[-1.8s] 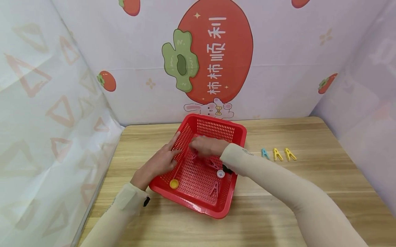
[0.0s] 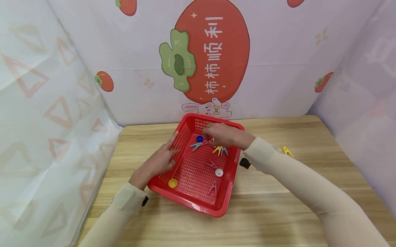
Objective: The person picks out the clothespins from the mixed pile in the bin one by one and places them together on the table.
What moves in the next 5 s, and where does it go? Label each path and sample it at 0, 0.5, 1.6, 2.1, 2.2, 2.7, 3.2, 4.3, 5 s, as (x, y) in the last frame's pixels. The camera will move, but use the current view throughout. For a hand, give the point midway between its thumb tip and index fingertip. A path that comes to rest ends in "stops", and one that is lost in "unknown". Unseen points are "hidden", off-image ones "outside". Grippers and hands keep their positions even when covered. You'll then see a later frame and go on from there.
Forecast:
red clothespin: (206, 143) (211, 141) (220, 140) (229, 138) (231, 138) (240, 137) (246, 139) (258, 144) (268, 147)
right hand: (207, 146) (212, 144) (224, 142) (231, 140) (233, 140) (242, 141) (250, 142) (261, 147) (271, 150)

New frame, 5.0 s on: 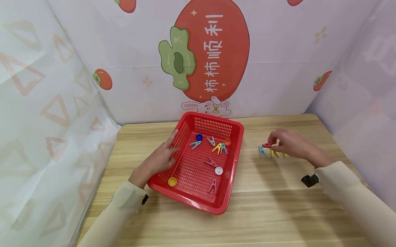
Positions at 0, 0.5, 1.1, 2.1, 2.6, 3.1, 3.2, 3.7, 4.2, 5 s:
red clothespin: (267, 145) (273, 146) (282, 146) (294, 145) stops
right hand: (271, 148) (277, 150) (286, 149) (299, 149) (301, 147) (301, 148) stops

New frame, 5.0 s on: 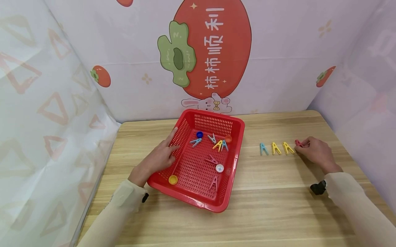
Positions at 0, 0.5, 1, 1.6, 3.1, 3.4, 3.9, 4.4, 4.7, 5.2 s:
right hand: (303, 148) (302, 148) (304, 146) (300, 136) (262, 126) (254, 123) (240, 121) (230, 122) (225, 120) (217, 121)

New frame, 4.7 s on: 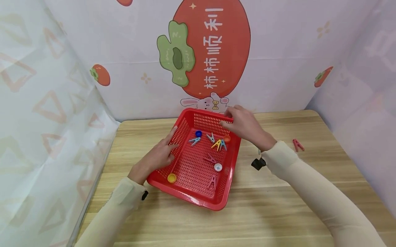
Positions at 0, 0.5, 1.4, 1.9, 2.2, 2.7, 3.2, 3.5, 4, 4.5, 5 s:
right hand: (224, 120) (216, 121) (201, 128) (196, 133) (194, 134) (191, 136) (188, 137) (188, 139) (190, 143) stops

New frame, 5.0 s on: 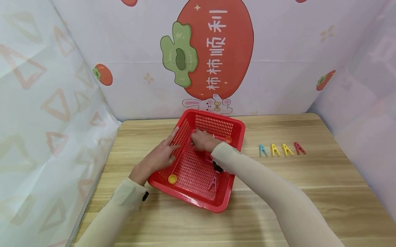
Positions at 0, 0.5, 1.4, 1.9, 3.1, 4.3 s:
right hand: (192, 146) (194, 145) (196, 145) (197, 144) (198, 142) (211, 142)

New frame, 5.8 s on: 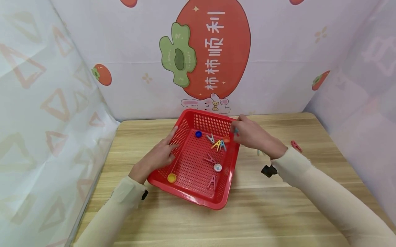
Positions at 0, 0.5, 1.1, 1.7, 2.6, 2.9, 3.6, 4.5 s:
light blue clothespin: (236, 132) (246, 133) (255, 138) (261, 144) (264, 155) (266, 158) (267, 164) (267, 168)
right hand: (234, 137) (243, 139) (252, 143) (257, 148) (262, 160) (263, 164) (264, 168) (264, 171)

